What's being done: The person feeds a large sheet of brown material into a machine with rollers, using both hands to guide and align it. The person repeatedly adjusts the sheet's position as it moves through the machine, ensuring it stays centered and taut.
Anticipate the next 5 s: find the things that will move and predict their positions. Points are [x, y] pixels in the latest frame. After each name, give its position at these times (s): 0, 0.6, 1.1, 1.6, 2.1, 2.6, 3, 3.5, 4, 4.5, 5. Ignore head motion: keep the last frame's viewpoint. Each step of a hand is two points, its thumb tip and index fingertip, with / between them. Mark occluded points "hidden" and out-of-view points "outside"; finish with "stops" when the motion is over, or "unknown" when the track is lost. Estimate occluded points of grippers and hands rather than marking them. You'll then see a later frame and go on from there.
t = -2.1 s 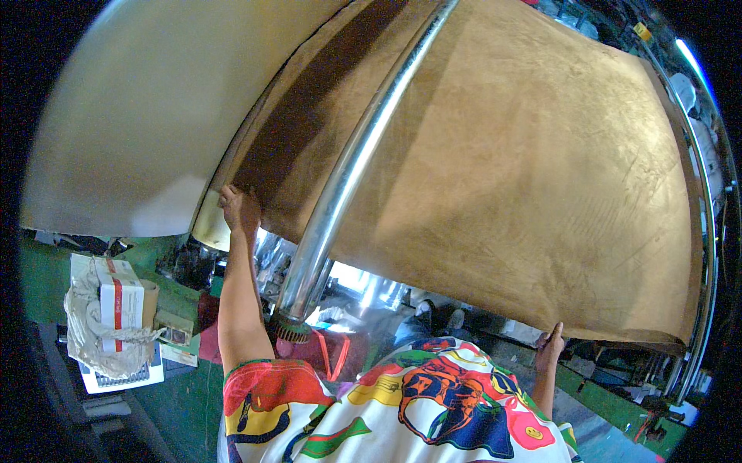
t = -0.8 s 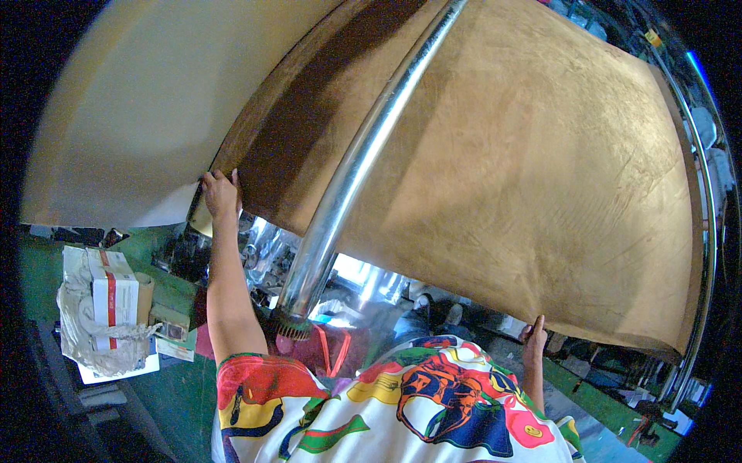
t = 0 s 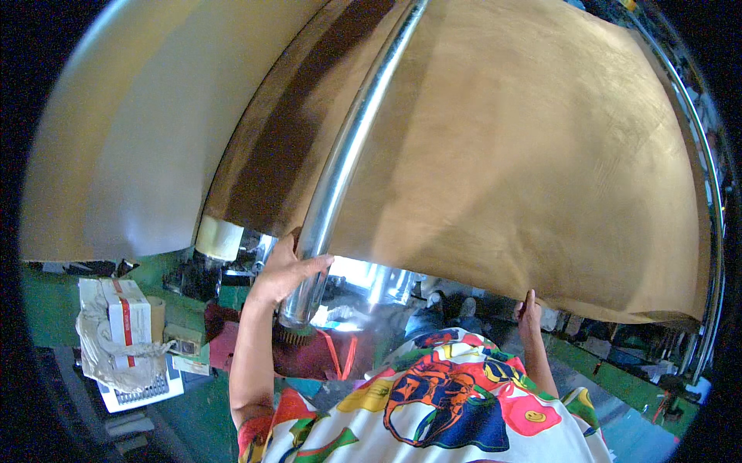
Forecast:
large brown fabric sheet: [475, 145] [479, 145] [590, 166] [590, 166] [610, 177] [623, 183] [580, 179] [514, 177] [485, 154] [483, 147] [492, 142]
left hand: [331, 262]/[321, 247] [358, 260]/[333, 243] [338, 206]/[308, 196] [450, 178]/[420, 165] [468, 175]/[438, 167] [469, 173]/[440, 169] [368, 199]/[347, 201] [312, 224]/[270, 236] [230, 200]/[241, 199] [227, 206]/[237, 207] [231, 198]/[241, 199]
right hand: [533, 290]/[522, 309] [517, 287]/[503, 306] [516, 307]/[509, 319] [683, 290]/[682, 295] [698, 285]/[701, 292] [691, 327]/[690, 335] [611, 347]/[604, 355] [585, 316]/[572, 308] [618, 305]/[610, 295] [607, 298]/[596, 294] [604, 300]/[590, 294]

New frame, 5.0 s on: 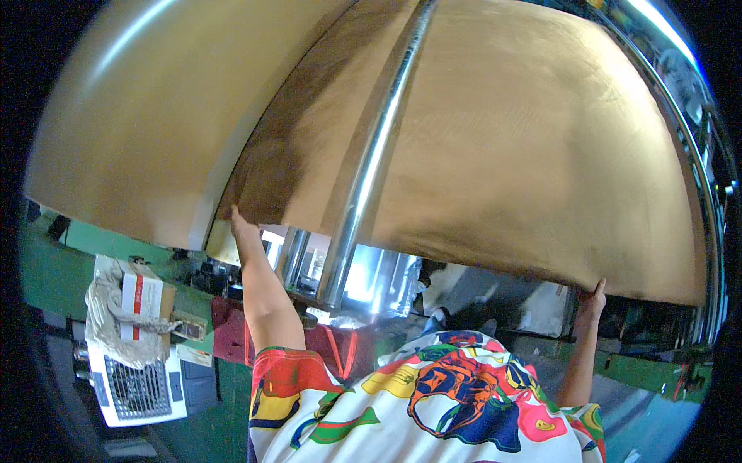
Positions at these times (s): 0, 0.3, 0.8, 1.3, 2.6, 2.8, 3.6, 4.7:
large brown fabric sheet: [475, 145] [484, 139] [491, 137] [471, 141] [468, 144] [475, 141] [471, 139] [478, 137]
right hand: [606, 278]/[590, 277] [601, 278]/[586, 277] [597, 278]/[581, 278] [587, 274]/[574, 272] [566, 268]/[551, 273] [570, 269]/[556, 277] [557, 262]/[546, 272] [528, 264]/[520, 270]

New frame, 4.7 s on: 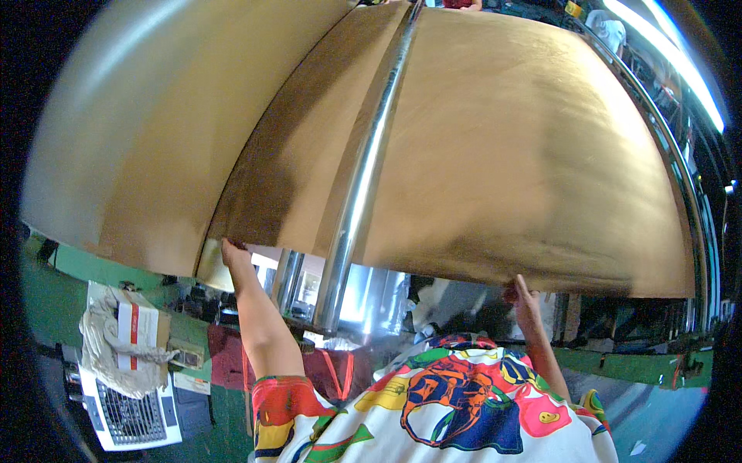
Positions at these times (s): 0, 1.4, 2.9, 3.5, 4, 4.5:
left hand: [220, 233]/[229, 231] [238, 218]/[246, 219] [228, 223]/[235, 220] [229, 220]/[238, 223] [231, 216]/[240, 219] [226, 219]/[236, 217]
right hand: [518, 277]/[510, 283] [566, 276]/[559, 275] [522, 271]/[511, 282] [510, 269]/[497, 284] [497, 267]/[484, 284] [552, 271]/[542, 269]

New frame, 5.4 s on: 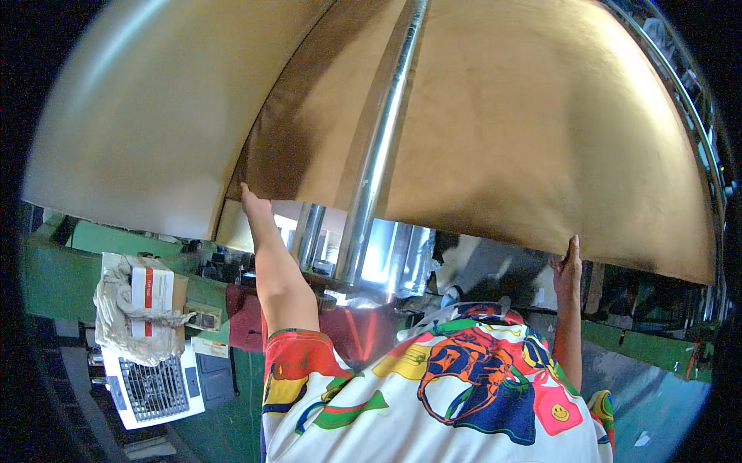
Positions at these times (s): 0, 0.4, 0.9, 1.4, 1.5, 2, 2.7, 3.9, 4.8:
large brown fabric sheet: [475, 116] [471, 114] [466, 122] [469, 116] [471, 115] [481, 117] [482, 113] [496, 122] [474, 126]
left hand: [243, 181]/[252, 178] [243, 179]/[253, 182] [235, 189]/[245, 189] [237, 189]/[246, 190] [242, 185]/[250, 186] [241, 184]/[252, 182] [236, 187]/[246, 188] [230, 187]/[239, 186] [239, 188]/[248, 192]
right hand: [573, 244]/[564, 238] [568, 232]/[559, 245] [550, 230]/[541, 246] [541, 226]/[532, 243] [538, 226]/[530, 244] [519, 223]/[507, 248] [593, 236]/[580, 230] [564, 225]/[555, 236] [536, 232]/[525, 248]

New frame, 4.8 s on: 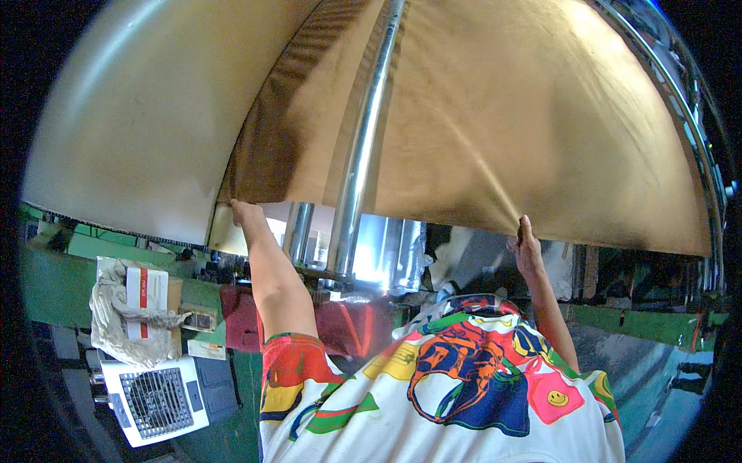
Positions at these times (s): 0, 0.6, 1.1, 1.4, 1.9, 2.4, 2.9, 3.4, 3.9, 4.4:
large brown fabric sheet: [458, 116] [458, 110] [541, 114] [559, 109] [528, 117] [472, 113] [539, 120] [572, 106] [539, 113] [532, 113]
left hand: [231, 191]/[240, 195] [234, 186]/[242, 188] [285, 152]/[288, 154] [299, 148]/[300, 150] [258, 173]/[260, 174] [430, 245]/[429, 249] [453, 206]/[458, 207] [411, 199]/[417, 207] [374, 193]/[379, 194] [366, 194]/[373, 188]
right hand: [526, 216]/[516, 233] [508, 212]/[500, 234] [482, 207]/[467, 225] [498, 208]/[485, 222] [568, 215]/[549, 217] [558, 219]/[547, 234] [547, 224]/[532, 247] [675, 242]/[672, 249] [711, 259]/[714, 262] [720, 262]/[716, 271]

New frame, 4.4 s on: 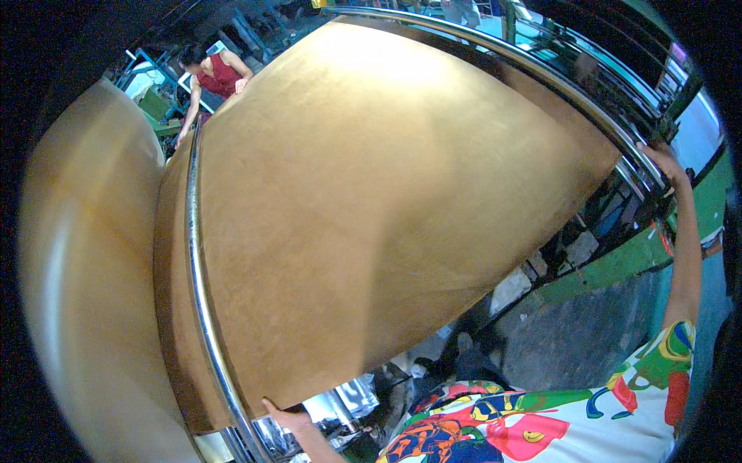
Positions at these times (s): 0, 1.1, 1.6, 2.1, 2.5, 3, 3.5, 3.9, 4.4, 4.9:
large brown fabric sheet: [348, 214] [387, 205] [333, 253] [299, 288] [283, 300] [292, 298] [331, 270] [331, 273] [340, 287] [338, 291]
left hand: [267, 397]/[273, 384] [311, 383]/[323, 375] [312, 384]/[320, 373] [316, 380]/[328, 370] [314, 380]/[331, 371] [309, 384]/[320, 373] [403, 450]/[408, 444] [469, 457]/[469, 456] [465, 459]/[460, 452] [473, 456]/[471, 453]
right hand: [640, 145]/[641, 152] [638, 169]/[641, 157] [628, 162]/[639, 147] [491, 328]/[485, 318] [434, 321]/[422, 321] [461, 286]/[458, 273] [433, 281]/[453, 302] [413, 296]/[437, 316] [418, 314]/[419, 326] [407, 309]/[406, 325]

